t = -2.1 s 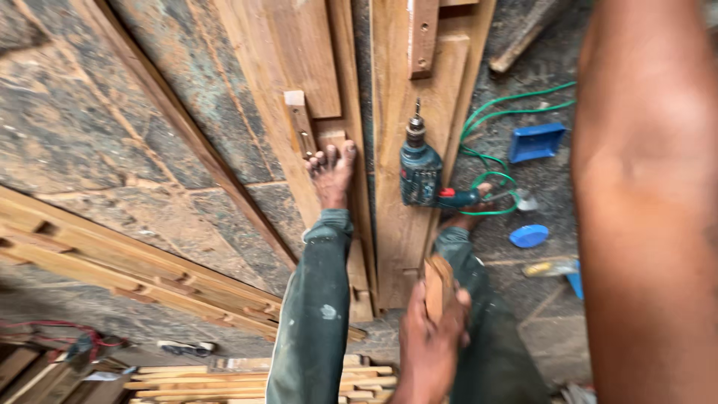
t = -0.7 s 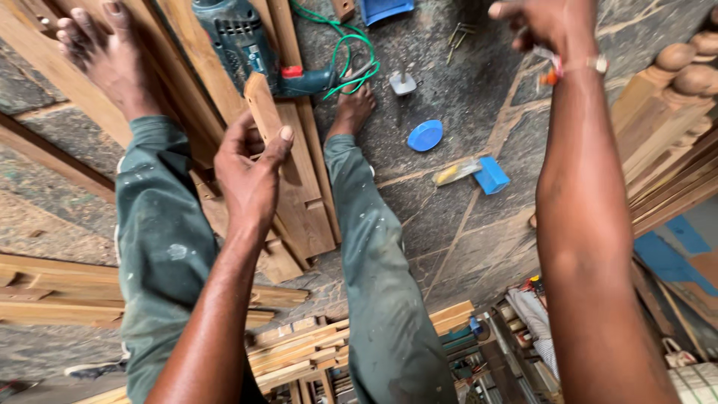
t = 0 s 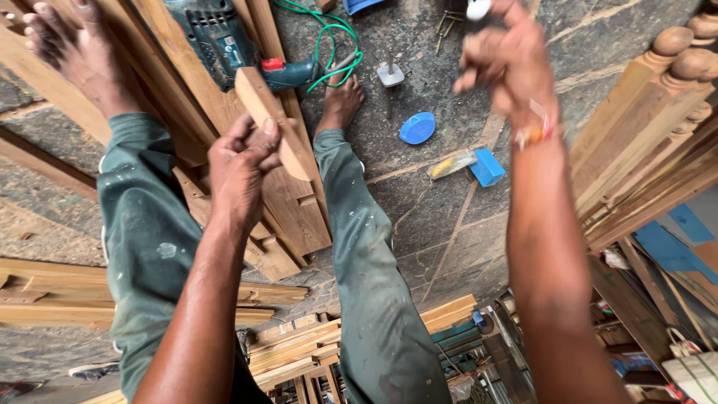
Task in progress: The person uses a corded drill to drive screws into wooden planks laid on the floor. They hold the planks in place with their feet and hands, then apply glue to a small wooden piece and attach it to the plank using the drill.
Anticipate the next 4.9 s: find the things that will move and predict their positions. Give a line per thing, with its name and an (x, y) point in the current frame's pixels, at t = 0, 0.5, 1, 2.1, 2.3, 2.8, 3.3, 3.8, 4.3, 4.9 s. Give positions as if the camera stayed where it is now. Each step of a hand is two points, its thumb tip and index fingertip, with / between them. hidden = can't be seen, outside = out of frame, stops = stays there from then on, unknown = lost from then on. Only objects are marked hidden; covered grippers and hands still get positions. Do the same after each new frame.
small wooden piece with three holes: (275, 123) (308, 138) (307, 150) (341, 158) (346, 158) (342, 148) (334, 139) (327, 133) (336, 147) (336, 141)
left hand: (275, 124)/(270, 103) (294, 140)/(297, 99) (298, 152)/(302, 109) (336, 151)/(341, 115) (340, 151)/(346, 115) (334, 142)/(336, 104) (325, 130)/(328, 93) (318, 135)/(320, 93) (324, 145)/(333, 105) (321, 144)/(333, 97)
right hand: (475, 40)/(474, 12) (352, 212)/(314, 111) (356, 227)/(325, 175) (373, 173)/(375, 123) (374, 172)/(372, 120) (371, 202)/(361, 170) (361, 224)/(347, 195) (354, 229)/(340, 189) (370, 144)/(361, 106) (402, 109)/(376, 88)

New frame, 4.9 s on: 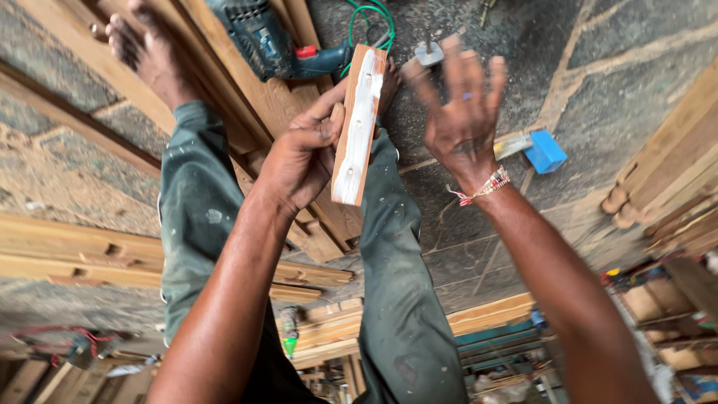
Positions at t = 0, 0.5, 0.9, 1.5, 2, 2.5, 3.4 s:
small wooden piece with three holes: (359, 125) (346, 109) (287, 89) (236, 100) (274, 97) (276, 87) (268, 83)
teal corded drill: (258, 36) (258, 36) (258, 36) (267, 57) (380, 157) (397, 176) (399, 177)
left hand: (341, 127)/(358, 80) (330, 115)/(341, 66) (278, 89)/(256, 56) (235, 99)/(209, 97) (284, 106)/(263, 106) (283, 81)/(253, 76) (283, 86)/(241, 79)
right hand: (435, 90)/(404, 68) (377, 122)/(386, 70) (368, 112)/(369, 58) (321, 86)/(301, 34) (397, 208)/(427, 175) (410, 229)/(436, 201) (403, 230)/(430, 202)

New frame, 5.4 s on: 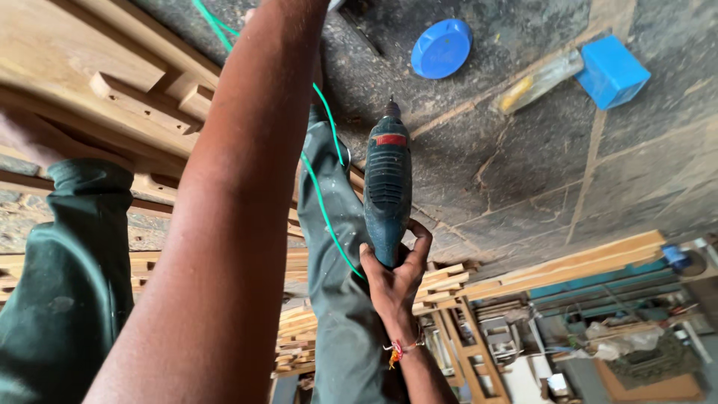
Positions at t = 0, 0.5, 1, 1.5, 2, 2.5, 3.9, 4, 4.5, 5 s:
teal corded drill: (388, 180) (376, 233) (243, 345) outside (180, 376) (194, 371) (160, 220) (158, 219) (154, 211) (150, 215)
brass screw: hidden (153, 190) (101, 177) (33, 184) (76, 190) (112, 201) hidden hidden hidden hidden
right hand: (366, 246)/(404, 219) (378, 305)/(415, 268) (307, 403)/(273, 383) outside outside outside/(230, 399) (179, 280)/(196, 269) (178, 280)/(194, 265) (175, 271)/(191, 251) (164, 277)/(188, 258)

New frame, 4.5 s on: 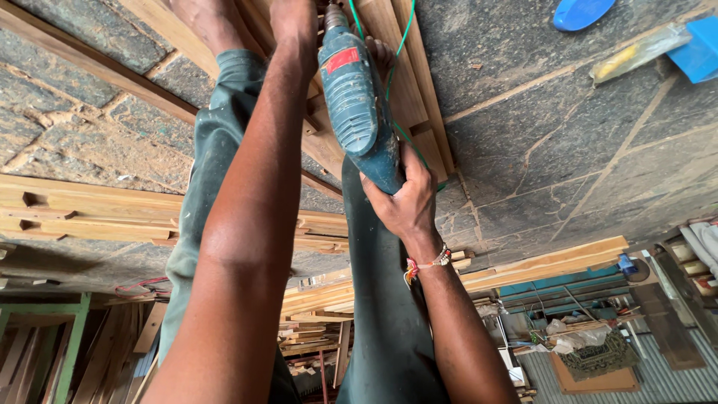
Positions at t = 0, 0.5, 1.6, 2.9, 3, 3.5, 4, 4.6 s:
teal corded drill: (356, 101) (351, 104) (351, 100) (356, 82) (356, 83) (353, 78) (348, 68) (350, 63)
left hand: outside/(315, 0) outside/(311, 0) outside (389, 105)/(372, 65) (390, 105)/(375, 65) (386, 95)/(370, 56) (373, 79)/(356, 42) (378, 71)/(360, 36)
right hand: (363, 169)/(380, 150) (353, 173)/(375, 158) (359, 168)/(379, 150) (358, 155)/(372, 142) (358, 155)/(373, 143) (366, 150)/(379, 130) (371, 142)/(381, 134) (377, 133)/(389, 121)

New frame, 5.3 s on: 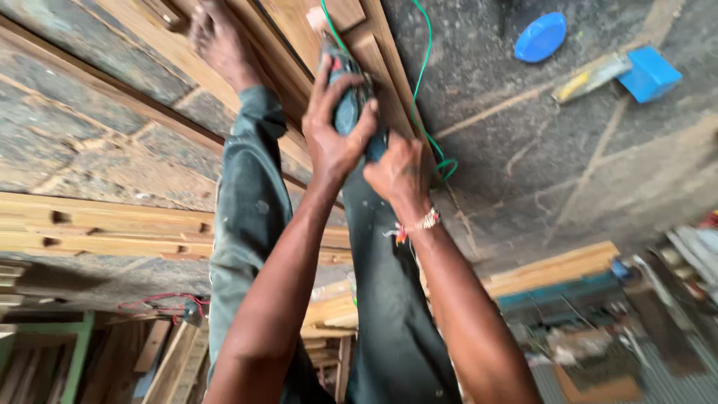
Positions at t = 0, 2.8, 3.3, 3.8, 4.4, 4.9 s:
teal corded drill: (350, 101) (446, 116) (430, 144) (423, 164) (388, 199) (387, 195)
left hand: (367, 106)/(354, 81) (325, 28)/(323, 23) unknown
right hand: (371, 148)/(376, 136) (427, 156)/(430, 155) (435, 186)/(438, 182) (428, 205)/(438, 197) (415, 226)/(423, 214) (407, 225)/(418, 214)

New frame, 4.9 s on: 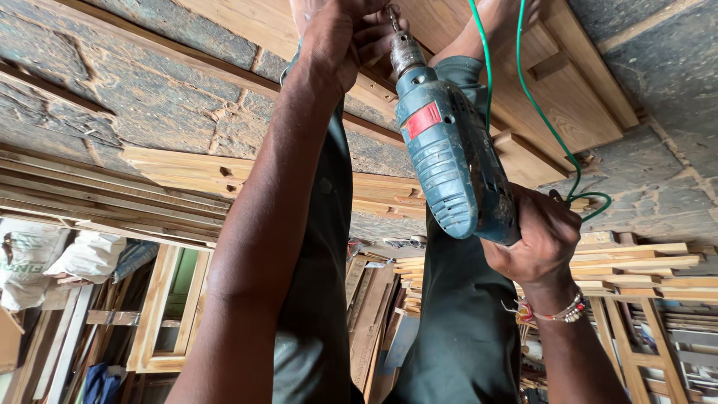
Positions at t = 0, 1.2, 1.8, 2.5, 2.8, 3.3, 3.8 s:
teal corded drill: (451, 157) (415, 95) (422, 91) (419, 73) (418, 72) (414, 68) (413, 59)
left hand: outside/(386, 7) (400, 1)/outside (420, 37)/(400, 9) (447, 89)/(448, 70) (442, 83)/(441, 67) (434, 76)/(435, 57) (429, 71)/(430, 54)
right hand: (481, 205)/(504, 189) (424, 162)/(444, 154) (431, 157)/(448, 145) (427, 148)/(445, 129) (419, 145)/(445, 127) (430, 144)/(450, 120) (431, 133)/(451, 117)

